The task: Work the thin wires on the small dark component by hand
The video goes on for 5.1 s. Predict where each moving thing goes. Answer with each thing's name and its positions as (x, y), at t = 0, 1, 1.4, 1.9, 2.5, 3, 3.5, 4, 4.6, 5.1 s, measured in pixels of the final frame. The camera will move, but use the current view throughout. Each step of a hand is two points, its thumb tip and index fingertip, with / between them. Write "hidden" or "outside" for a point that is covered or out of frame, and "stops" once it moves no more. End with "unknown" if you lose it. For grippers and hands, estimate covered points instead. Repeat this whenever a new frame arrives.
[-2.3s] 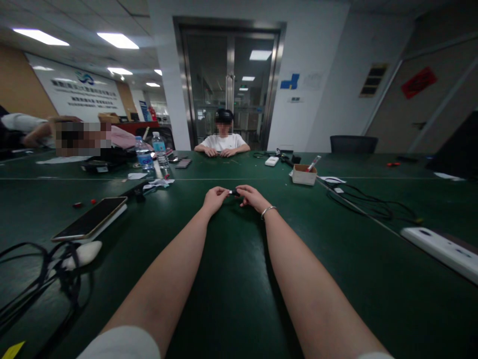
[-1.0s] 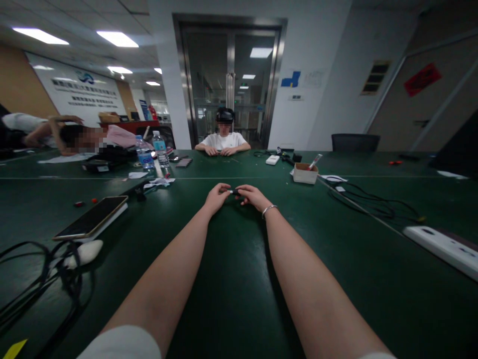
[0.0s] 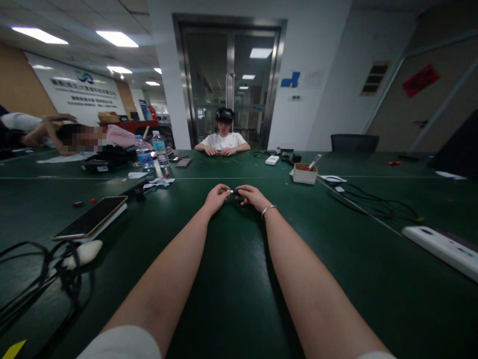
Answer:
left hand: (230, 191)/(229, 190) (230, 191)/(229, 191) (231, 193)/(230, 191) (229, 189)/(229, 192) (231, 189)/(231, 195) (226, 187)/(228, 191) (231, 193)/(231, 194) (231, 191)/(228, 193) (230, 188)/(227, 199) (225, 186)/(224, 199)
right hand: (238, 191)/(235, 189) (238, 191)/(236, 189) (239, 191)/(236, 189) (238, 190)/(236, 188) (236, 194)/(234, 190) (237, 190)/(238, 182) (233, 197)/(231, 191) stops

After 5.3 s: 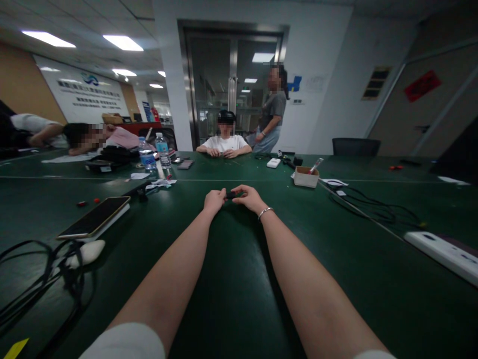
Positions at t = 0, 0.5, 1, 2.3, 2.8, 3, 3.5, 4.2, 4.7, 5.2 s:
left hand: (225, 188)/(226, 202) (230, 190)/(228, 200) (231, 194)/(231, 198) (230, 190)/(229, 200) (231, 192)/(231, 194) stops

